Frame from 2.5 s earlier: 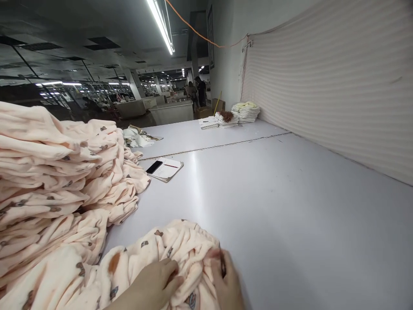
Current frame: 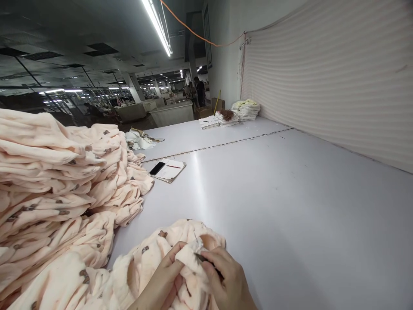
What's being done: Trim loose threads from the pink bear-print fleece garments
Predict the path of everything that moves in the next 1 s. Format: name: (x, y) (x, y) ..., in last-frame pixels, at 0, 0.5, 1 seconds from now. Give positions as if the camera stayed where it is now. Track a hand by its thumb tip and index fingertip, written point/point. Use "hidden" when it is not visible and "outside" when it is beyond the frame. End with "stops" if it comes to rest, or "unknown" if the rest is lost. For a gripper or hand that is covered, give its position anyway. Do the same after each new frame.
small dark thread snips: (208, 263) (211, 274) hidden
left hand: (191, 255)/(191, 248) (184, 250)/(193, 248) (187, 271)/(191, 261)
right hand: (210, 261)/(203, 252) (207, 271)/(201, 273) unknown

